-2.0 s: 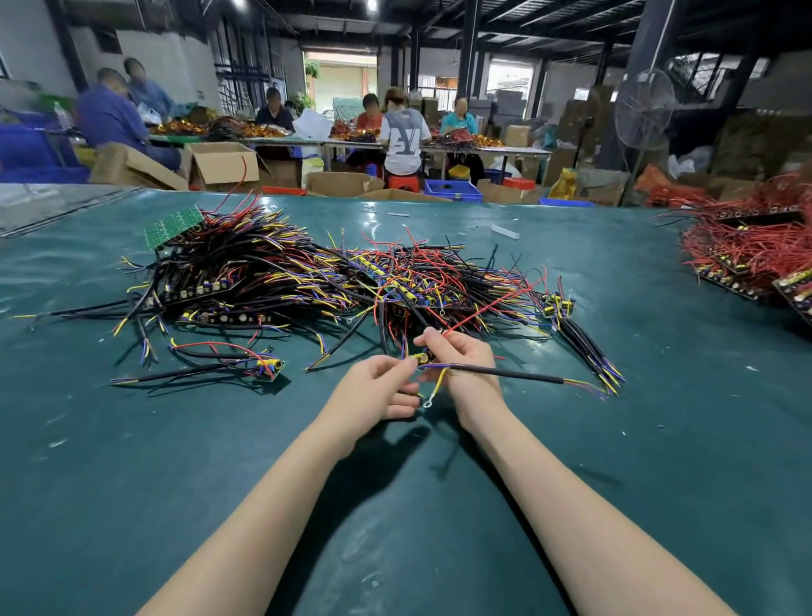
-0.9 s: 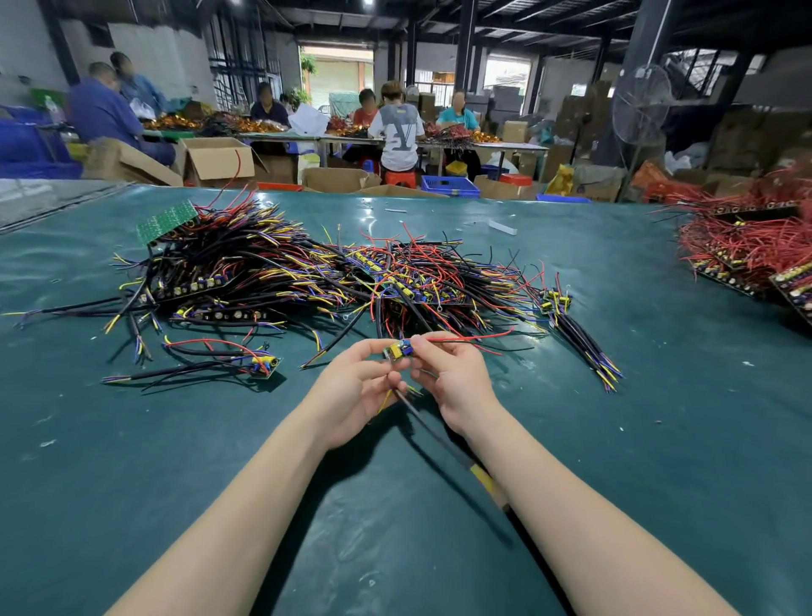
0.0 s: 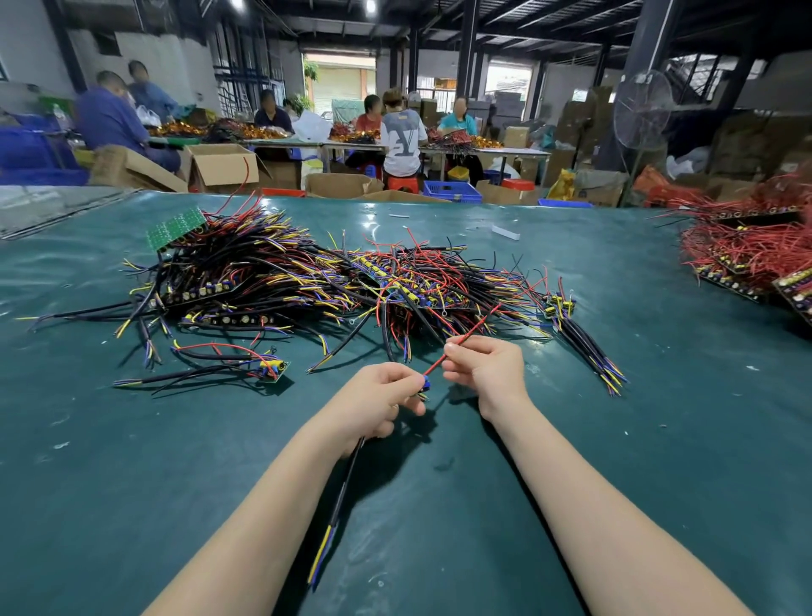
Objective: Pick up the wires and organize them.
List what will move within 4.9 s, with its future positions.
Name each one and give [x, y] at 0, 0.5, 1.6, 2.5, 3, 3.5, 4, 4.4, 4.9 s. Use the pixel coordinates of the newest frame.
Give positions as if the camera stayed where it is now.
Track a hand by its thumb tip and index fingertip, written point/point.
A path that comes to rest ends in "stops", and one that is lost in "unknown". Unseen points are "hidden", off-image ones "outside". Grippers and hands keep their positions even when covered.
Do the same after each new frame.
small circuit board with red wire and black cable: [403, 396] [405, 399] [394, 386] [399, 390] [407, 395] [404, 394] [362, 350] [400, 342] [384, 352]
left hand: [421, 375]/[425, 388] [423, 380]/[429, 390] [412, 361]/[420, 370] [414, 367]/[404, 379] [425, 376]/[411, 387] [424, 373]/[414, 380] [357, 315]/[351, 319] [386, 336]/[400, 344] [383, 345]/[389, 355]
right hand: [444, 347]/[444, 343] [476, 329]/[478, 330] [495, 307]/[472, 330] [445, 332]/[450, 341] [492, 318]/[496, 323] [533, 317]/[512, 320] [363, 373]/[360, 387] [396, 349]/[389, 363] [378, 372]/[380, 388]

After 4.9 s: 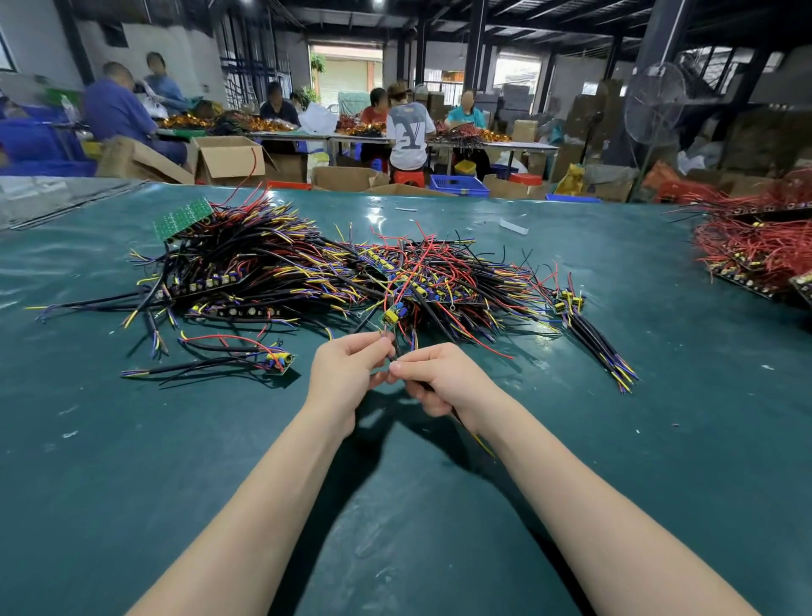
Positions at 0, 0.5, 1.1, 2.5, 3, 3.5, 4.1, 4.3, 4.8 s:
small circuit board with red wire and black cable: [392, 345] [402, 346] [407, 345] [414, 352] [422, 358] [423, 349] [441, 371] [458, 349] [494, 335]
left hand: [390, 339]/[397, 349] [402, 345]/[418, 345] [393, 353]/[412, 365] [395, 361]/[413, 378] [419, 357]/[428, 381] [413, 354]/[415, 380] [430, 387]/[430, 414] [422, 377]/[438, 394] [384, 378]/[394, 395]
right hand: [386, 365]/[388, 382] [407, 322]/[406, 339] [423, 334]/[420, 329] [420, 344]/[423, 334] [434, 334]/[431, 327] [436, 336]/[440, 322] [440, 338]/[452, 332] [467, 322]/[479, 319] [519, 316]/[528, 314]

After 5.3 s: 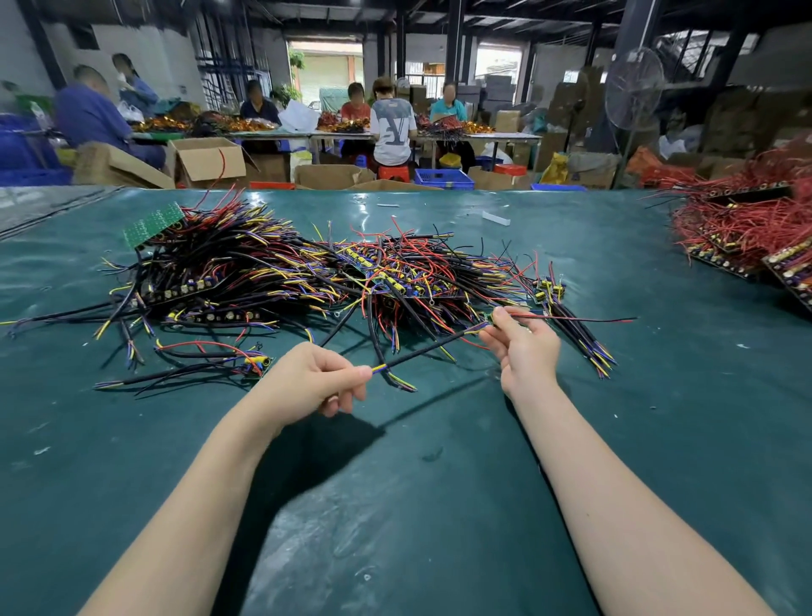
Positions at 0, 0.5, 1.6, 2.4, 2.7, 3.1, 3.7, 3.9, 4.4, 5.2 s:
small circuit board with red wire and black cable: [471, 330] [468, 332] [396, 363] [396, 356] [398, 359] [398, 355] [436, 334] [471, 334] [386, 374] [378, 379]
left hand: [377, 373]/[363, 403] [393, 382]/[374, 409] [408, 368]/[414, 373] [398, 360]/[414, 369] [411, 370]/[419, 382] [401, 363]/[413, 378] [408, 360]/[377, 410] [405, 376]/[383, 442] [362, 336]/[367, 345] [250, 322]/[266, 330]
right hand: [491, 308]/[501, 309] [489, 310]/[497, 311] [405, 341]/[399, 334] [406, 350]/[398, 323] [405, 346]/[399, 328] [408, 340]/[403, 323] [457, 315]/[450, 307] [485, 300]/[471, 292] [375, 358]/[372, 370] [364, 378]/[377, 387]

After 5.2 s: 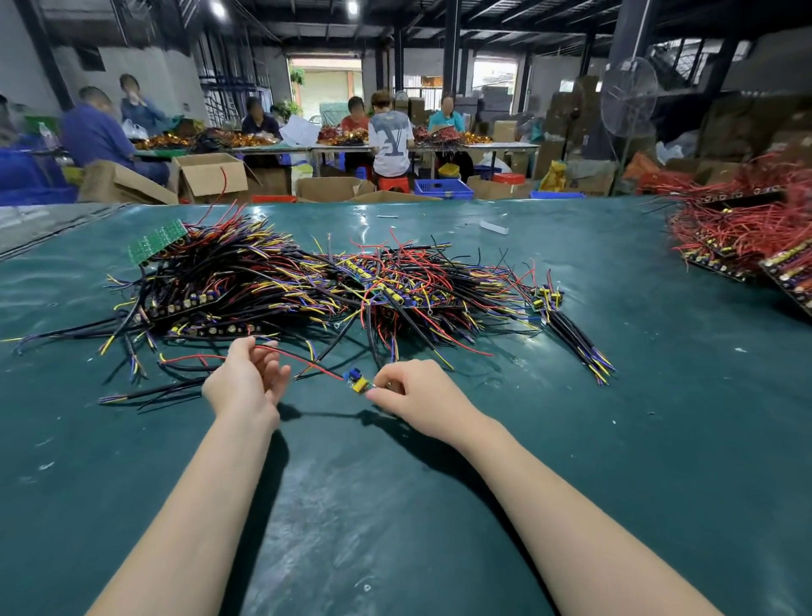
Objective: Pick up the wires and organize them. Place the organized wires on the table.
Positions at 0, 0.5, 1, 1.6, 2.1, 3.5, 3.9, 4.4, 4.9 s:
small circuit board with red wire and black cable: [376, 390] [434, 347] [570, 273] [561, 312] [563, 324] stops
small circuit board with red wire and black cable: [216, 373] [216, 373] [243, 365] [244, 353] [238, 375] [347, 375] [345, 379] [349, 379] [362, 362]
small circuit board with red wire and black cable: [197, 386] [197, 386] [212, 379] [217, 367] [200, 389] [333, 400] [333, 406] [336, 405] [309, 392]
left hand: [251, 335]/[267, 343] [199, 350]/[226, 339] [255, 344]/[277, 340] [271, 344]/[293, 347] [261, 374]/[263, 352] [375, 382]/[388, 383] [371, 389]/[385, 388] [378, 390]/[389, 387] [353, 387]/[358, 350]
right hand: [364, 388]/[376, 397] [438, 356]/[435, 361] [575, 272]/[573, 275] [578, 316]/[568, 310] [434, 357]/[419, 349] [382, 376]/[377, 370] [381, 380]/[372, 378] [382, 380]/[385, 377] [389, 364]/[390, 365]

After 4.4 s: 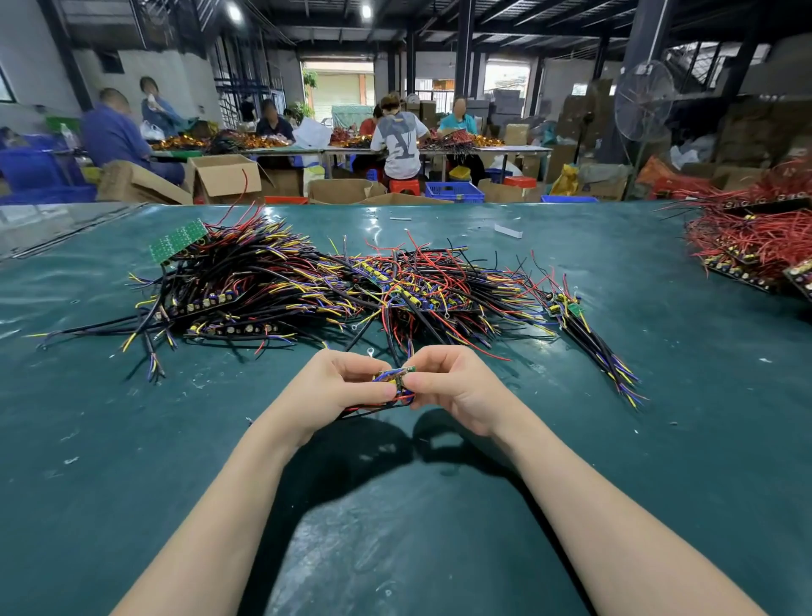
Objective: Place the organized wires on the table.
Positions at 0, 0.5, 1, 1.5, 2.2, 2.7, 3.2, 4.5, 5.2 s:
small circuit board with red wire and black cable: [379, 382] [391, 365] [419, 334] [388, 343] [381, 394] [395, 387] [407, 399] [401, 437] [395, 414]
small circuit board with red wire and black cable: [360, 408] [330, 394] [225, 387] stops
left hand: [398, 394]/[409, 390] [371, 389]/[376, 353] [315, 346]/[314, 339] [373, 341]/[389, 338] [390, 355]/[386, 350] [400, 352]/[401, 359] [411, 376]/[411, 364] [415, 407]/[410, 398] [401, 367]/[406, 367]
right hand: [400, 383]/[404, 380] [407, 367]/[409, 369] [433, 350]/[433, 339] [396, 357]/[391, 351] [390, 365]/[393, 363] [402, 357]/[399, 354] [413, 347]/[413, 350] [489, 324]/[486, 330] [395, 359]/[394, 368]

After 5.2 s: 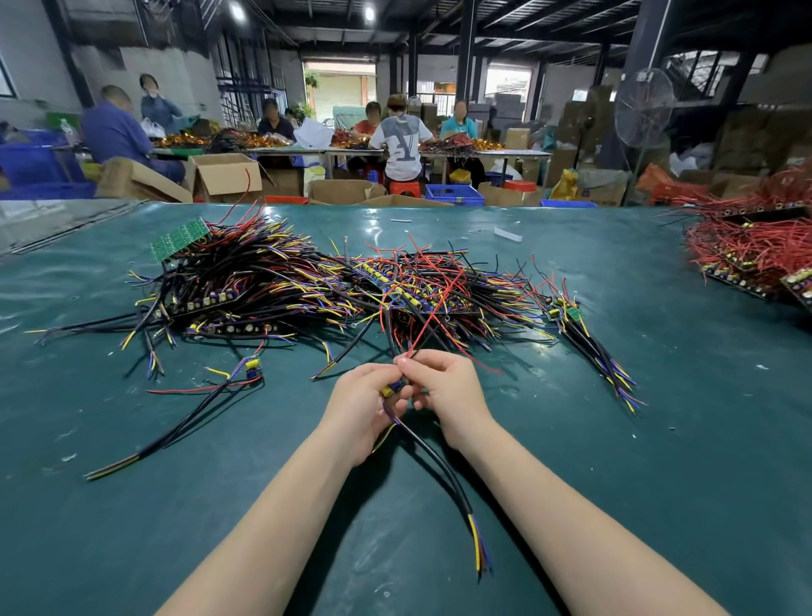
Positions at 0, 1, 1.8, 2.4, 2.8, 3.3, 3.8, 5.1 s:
small circuit board with red wire and black cable: [395, 415] [394, 414] [381, 417] [388, 414] [395, 428] [382, 385] [384, 376] [385, 377]
left hand: [401, 369]/[407, 369] [417, 375]/[421, 378] [400, 374]/[399, 381] [410, 371]/[417, 375] [427, 388]/[429, 399] [374, 342]/[375, 342] [348, 347]/[340, 360] [371, 353]/[368, 348]
right hand: [395, 361]/[394, 369] [430, 340]/[422, 350] [435, 329]/[428, 344] [410, 349]/[410, 356] [487, 325]/[477, 330] [371, 379]/[372, 405] [382, 374]/[378, 383] [381, 378]/[389, 387]

